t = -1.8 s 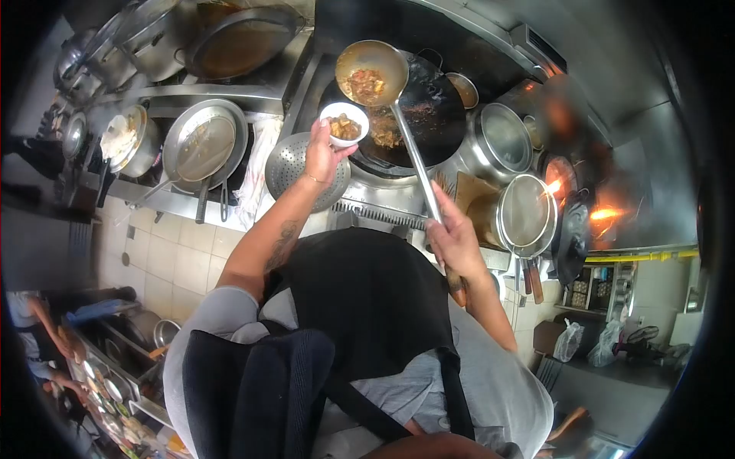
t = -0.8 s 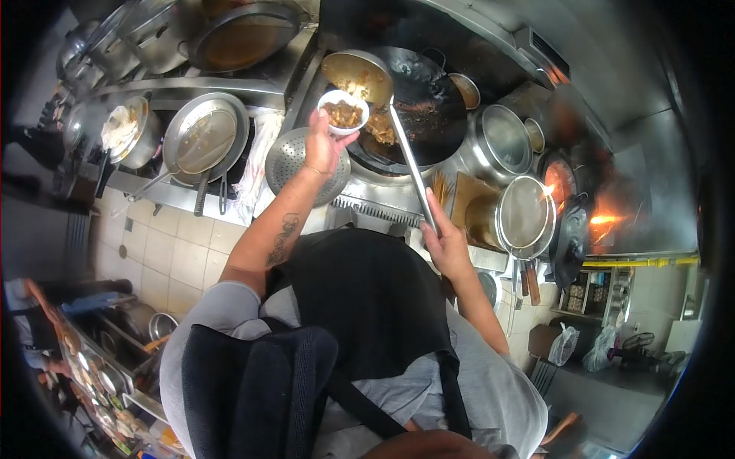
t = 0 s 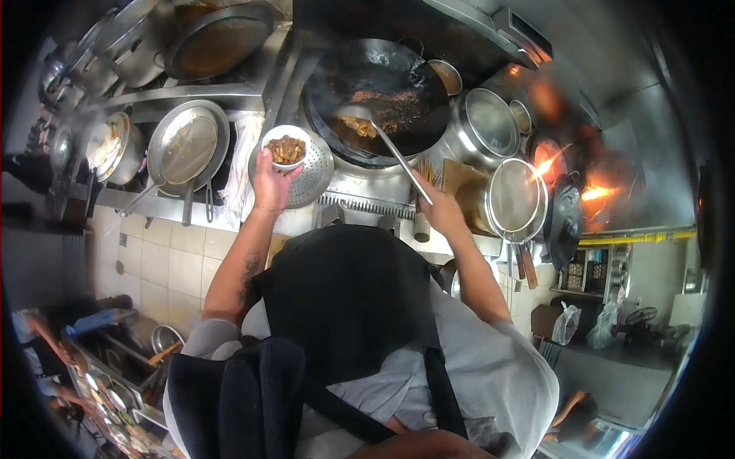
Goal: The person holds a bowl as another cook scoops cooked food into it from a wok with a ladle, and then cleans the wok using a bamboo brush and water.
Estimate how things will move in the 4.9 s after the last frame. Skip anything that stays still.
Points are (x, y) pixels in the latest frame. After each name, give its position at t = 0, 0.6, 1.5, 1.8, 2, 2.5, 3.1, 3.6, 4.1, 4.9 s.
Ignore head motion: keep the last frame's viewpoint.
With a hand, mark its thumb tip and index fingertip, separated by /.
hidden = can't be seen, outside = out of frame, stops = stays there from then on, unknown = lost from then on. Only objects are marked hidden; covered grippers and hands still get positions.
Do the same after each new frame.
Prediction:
small white bowl: (286, 148) (286, 157) (301, 155) (301, 149) (295, 136) (280, 118) (297, 118) (299, 149) (321, 156) (296, 131)
long steel ladle with wooden grip: (393, 149) (391, 145) (390, 164) (379, 161) (358, 153) (339, 145) (369, 134) (429, 152) (392, 166) (356, 153)
left hand: (266, 149)/(275, 141) (268, 158)/(274, 151) (284, 153)/(290, 148) (283, 149)/(284, 142) (274, 139)/(281, 130) (255, 125)/(269, 110) (275, 122)/(284, 109) (280, 151)/(284, 142) (306, 154)/(307, 146) (275, 136)/(282, 124)
right hand: (424, 199)/(419, 171) (407, 191)/(409, 165) (405, 202)/(402, 180) (408, 209)/(401, 180) (396, 223)/(389, 183) (390, 217)/(380, 179) (408, 211)/(405, 174) (437, 189)/(440, 166) (410, 209)/(408, 185) (396, 217)/(389, 184)

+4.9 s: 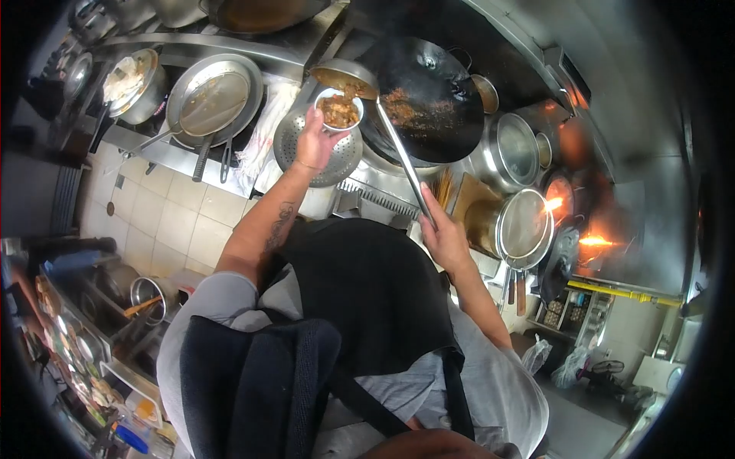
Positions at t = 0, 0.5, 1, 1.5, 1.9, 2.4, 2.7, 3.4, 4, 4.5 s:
small white bowl: (339, 110) (345, 108) (324, 126) (312, 126) (308, 128) (314, 135) (319, 112) (323, 102) (319, 117) (310, 120)
long steel ladle with wooden grip: (400, 149) (422, 146) (428, 143) (418, 155) (444, 155) (414, 155) (395, 139) (391, 137) (434, 177) (459, 146)
left hand: (317, 110)/(326, 100) (324, 107)/(331, 97) (306, 126)/(310, 116) (295, 129)/(300, 118) (289, 129)/(296, 119) (296, 134)/(298, 124) (299, 113)/(304, 102) (302, 104)/(309, 91) (301, 119)/(308, 108) (289, 121)/(299, 111)
right hand: (423, 221)/(426, 188) (432, 220)/(436, 187) (441, 186)/(445, 161) (426, 192)/(427, 173) (450, 190)/(448, 172) (432, 202)/(428, 177) (417, 219)/(423, 179) (419, 212)/(421, 178) (450, 243)/(454, 212) (456, 179)/(464, 160)

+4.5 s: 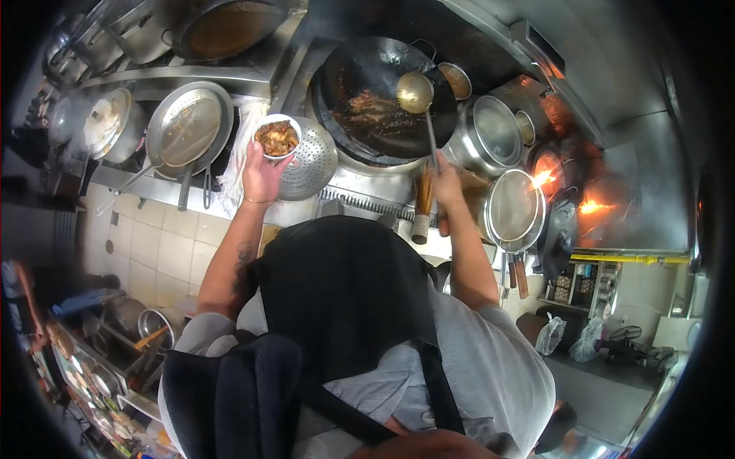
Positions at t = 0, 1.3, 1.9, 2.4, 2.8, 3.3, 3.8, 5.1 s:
small white bowl: (277, 137) (277, 106) (283, 106) (296, 126) (290, 157) (293, 163) (310, 178) outside
long steel ladle with wooden grip: (432, 138) (369, 121) (360, 127) (409, 133) (435, 159) (420, 154) (411, 147) (411, 147)
left hand: (256, 142)/(266, 129) (255, 113)/(263, 98) (264, 110)/(271, 96) (276, 130)/(282, 118) (274, 161)/(280, 154) (277, 167)/(285, 161) (289, 176)/(302, 168) (383, 388)/(393, 375)
right hand: (433, 171)/(439, 151) (396, 214)/(395, 172) (389, 204)/(386, 168) (423, 203)/(419, 179) (436, 204)/(436, 188) (429, 199)/(428, 179) (428, 179)/(439, 154) unknown

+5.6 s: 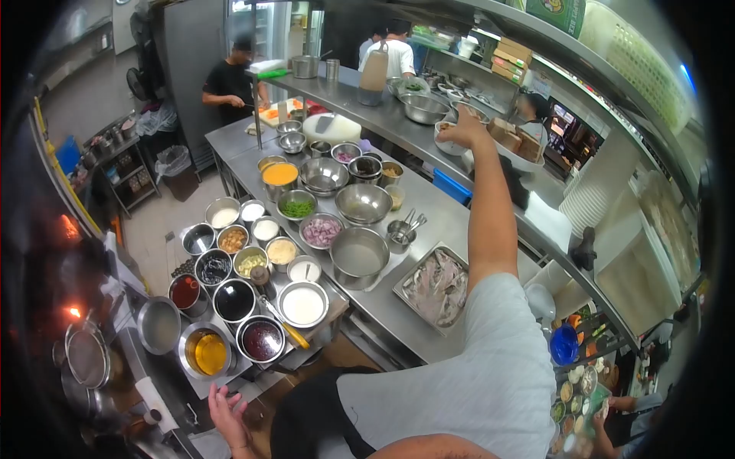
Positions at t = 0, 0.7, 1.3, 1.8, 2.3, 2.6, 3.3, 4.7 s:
long steel ladle with wooden grip: (135, 452) (135, 452) (135, 452) (135, 452) (135, 452) (135, 452) (135, 452) outside
steel mixing bowl: (425, 108) (404, 97) (288, 181) (282, 132) (306, 141) hidden hidden hidden
left hand: (216, 394)/(213, 384) (218, 409)/(214, 400) (260, 431)/(259, 434) (310, 458)/outside (324, 457)/(324, 458) (288, 455)/(290, 456) unknown
right hand: (440, 140)/(461, 105) (413, 118)/(414, 120) (315, 195)/(313, 190) (291, 144)/(292, 142) (294, 144)/(293, 136) (279, 189)/(273, 177) (193, 435)/(173, 436) outside

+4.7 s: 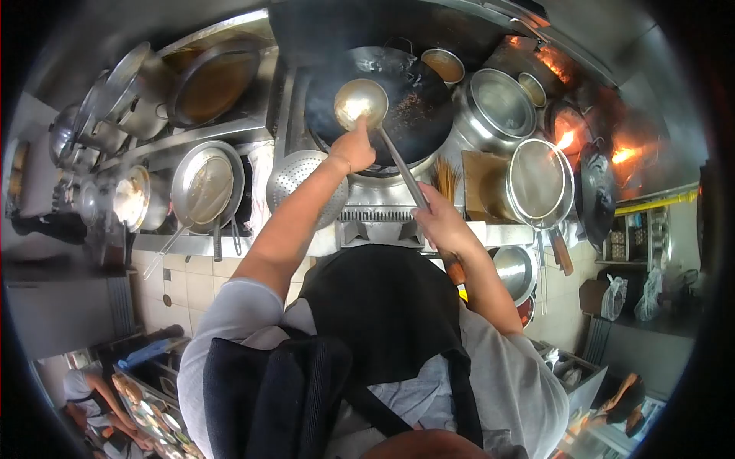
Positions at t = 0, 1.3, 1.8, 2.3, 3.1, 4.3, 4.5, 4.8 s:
long steel ladle with wooden grip: (397, 161) (461, 85) (505, 130) (480, 150) (506, 126) (514, 134) (506, 135) (506, 133)
perforated steel skimmer: (305, 188) (305, 188) (305, 188) (305, 188) (305, 188) (308, 191) (303, 189) (293, 132)
left hand: (361, 146)/(361, 117) (184, 231)/(224, 60) (374, 165)/(369, 124) (424, 141)/(417, 123) (382, 168)/(373, 172) (281, 262)/(277, 261) (284, 272)/(286, 267) (275, 245)/(275, 218)
right hand: (416, 213)/(416, 186) (460, 92)/(454, 87) (501, 143)/(504, 139) (498, 188)/(494, 169) (508, 135)/(509, 138) (500, 169)/(515, 148) (502, 145)/(507, 137) (507, 137)/(510, 145)

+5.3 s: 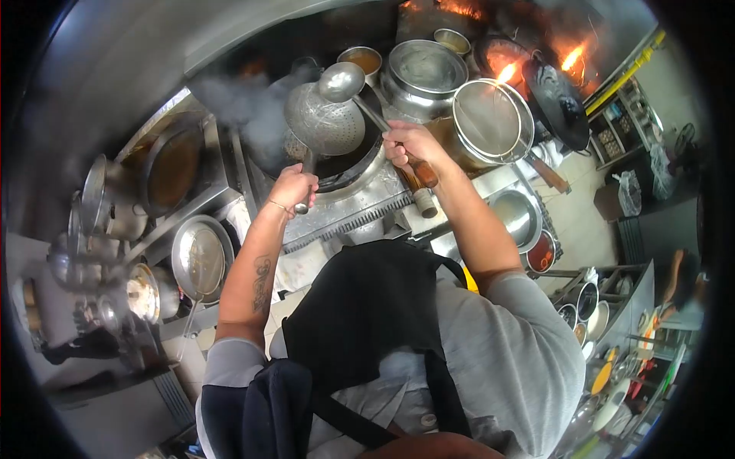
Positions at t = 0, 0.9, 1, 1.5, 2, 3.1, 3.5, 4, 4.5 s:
long steel ladle with wooden grip: (374, 118) (434, 93) (431, 92) (400, 120) (358, 140) (433, 177) stops
perforated steel skimmer: (325, 118) (211, 202) (231, 228) (281, 228) (283, 222) stops
bamboo wok brush: (419, 193) (419, 193) (419, 193) (419, 193) (419, 193) (415, 189) (408, 197) (415, 184) (419, 170)
large black wok: (316, 129) (316, 129) (316, 129) (316, 129) (316, 129) (325, 128) (344, 134) (325, 135) (317, 120)
left hand: (314, 180)/(315, 176) (258, 285)/(232, 268) (268, 304)/(247, 288) (278, 294)/(272, 276) (320, 129)/(319, 129) (338, 177)/(329, 183) (347, 184)/(338, 179) (333, 178)/(327, 179) (305, 228)/(303, 205)
right hand: (387, 135)/(387, 122) (430, 106)/(431, 104) (432, 99)/(432, 101) (419, 135)/(413, 126) (388, 183)/(379, 154) (427, 227)/(429, 193) (414, 237)/(420, 211) (418, 240)/(433, 203) (452, 212)/(446, 177)

